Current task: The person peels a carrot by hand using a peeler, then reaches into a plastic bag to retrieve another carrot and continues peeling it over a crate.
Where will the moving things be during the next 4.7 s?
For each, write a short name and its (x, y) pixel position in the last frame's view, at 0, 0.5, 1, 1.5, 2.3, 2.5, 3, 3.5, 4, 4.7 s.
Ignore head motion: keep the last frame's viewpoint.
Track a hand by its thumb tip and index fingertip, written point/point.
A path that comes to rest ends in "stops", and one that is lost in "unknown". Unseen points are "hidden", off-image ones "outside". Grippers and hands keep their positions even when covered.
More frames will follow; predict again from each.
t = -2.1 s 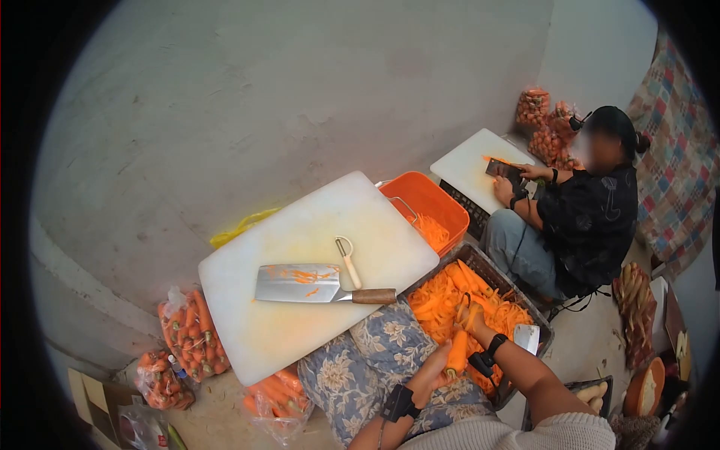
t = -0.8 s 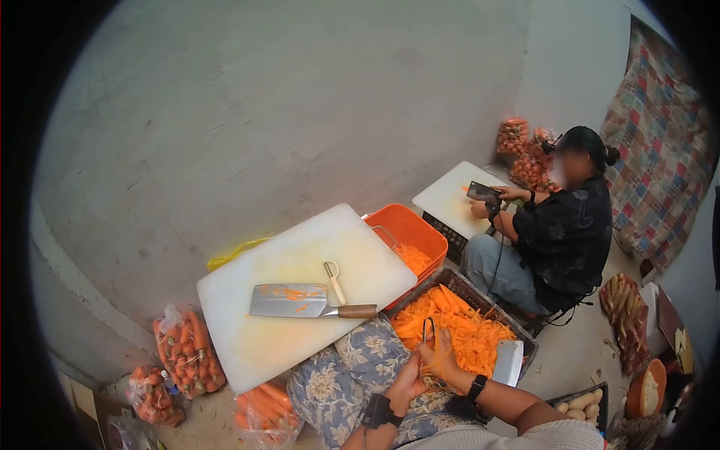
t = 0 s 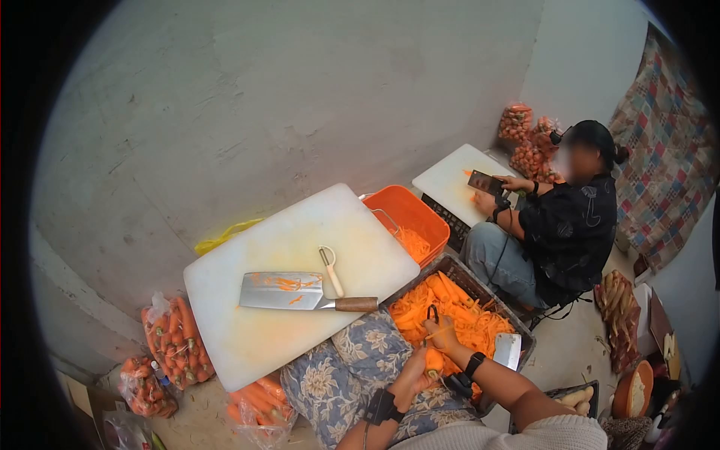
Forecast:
large orange carrot: (434, 353) (435, 351) (442, 357) (433, 350) (427, 351) (435, 353) (438, 350) (436, 351) (427, 339) (434, 356)
dark metal peeler: (433, 316) (433, 314) (448, 327) (461, 342) (440, 322) (449, 309) (453, 302) (465, 319) (439, 333) (443, 309)
left hand: (423, 344)/(431, 346) (421, 342)/(433, 348) (433, 348)/(447, 358) (424, 348)/(440, 353) (420, 342)/(433, 341) (422, 342)/(433, 343) (427, 344)/(436, 346) (424, 346)/(438, 353) (415, 344)/(433, 342) (421, 344)/(433, 347)
right hand: (426, 323)/(431, 332) (423, 322)/(430, 326) (448, 312)/(448, 321) (461, 334)/(463, 337) (432, 331)/(435, 332) (440, 313)/(444, 317) (444, 304)/(444, 310) (469, 302)/(465, 305) (431, 344)/(439, 342) (435, 316)/(438, 321)

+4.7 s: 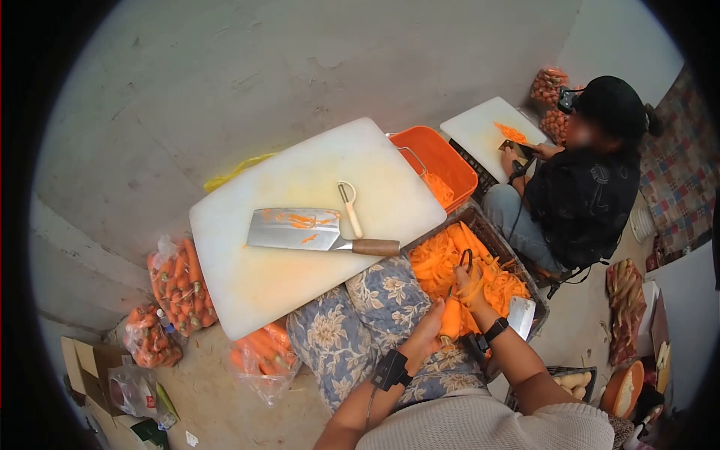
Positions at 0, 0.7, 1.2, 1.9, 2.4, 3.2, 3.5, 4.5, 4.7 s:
dark metal peeler: (466, 262) (469, 271) (485, 263) (471, 270) (478, 256) (491, 277) (459, 283) (470, 254) (478, 254)
right hand: (456, 269)/(460, 275) (474, 254)/(470, 266) (480, 257)/(477, 264) (458, 276)/(463, 278) (470, 256)/(472, 266) (480, 278)/(481, 282) (445, 297)/(453, 286) (464, 252)/(464, 262) (466, 251)/(467, 261)

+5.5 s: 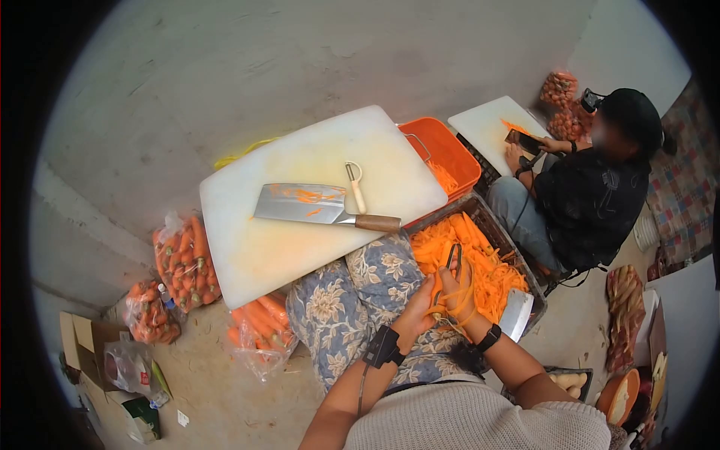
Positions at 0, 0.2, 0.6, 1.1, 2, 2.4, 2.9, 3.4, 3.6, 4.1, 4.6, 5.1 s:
dark metal peeler: (454, 259) (468, 251) (469, 242) (471, 240) (458, 261) (465, 250) (469, 248) (486, 259) (470, 259) (451, 257) (459, 246) (470, 247)
left hand: (432, 275)/(447, 277) (436, 277)/(447, 280) (437, 276)/(446, 278) (440, 279)/(448, 283) (433, 279)/(446, 277) (438, 280)/(448, 279) (442, 282)/(450, 285) (429, 274)/(450, 281) (431, 275)/(450, 279) (431, 275)/(443, 274) (432, 276)/(442, 280) (437, 280)/(452, 291)
right hand: (442, 272)/(448, 268) (452, 260)/(456, 259) (458, 246)/(460, 255) (460, 242)/(463, 251) (447, 269)/(451, 269) (455, 255)/(458, 258) (467, 241)/(467, 251) (477, 257)/(474, 263) (458, 267)/(461, 267) (439, 268)/(443, 262) (447, 253)/(450, 260) (463, 244)/(462, 256)

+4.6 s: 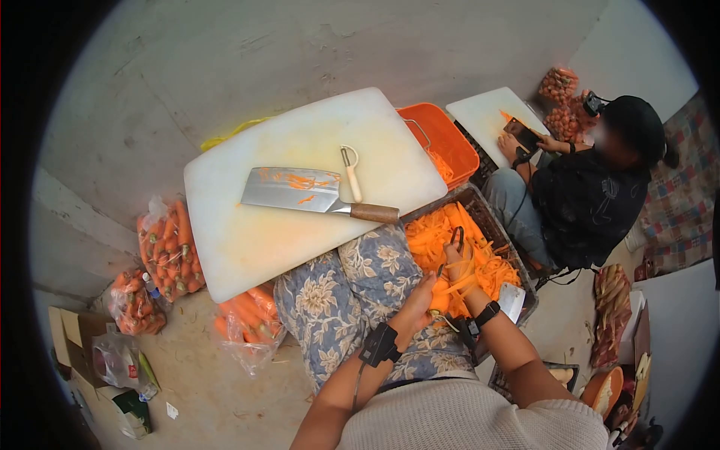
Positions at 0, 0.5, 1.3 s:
dark metal peeler: (457, 240) (465, 240) (451, 254)
left hand: (429, 270)/(439, 274) (434, 274)/(449, 286) (426, 271)/(439, 273)
right hand: (445, 246)/(448, 254) (459, 236)/(456, 248) (440, 264)/(447, 263)

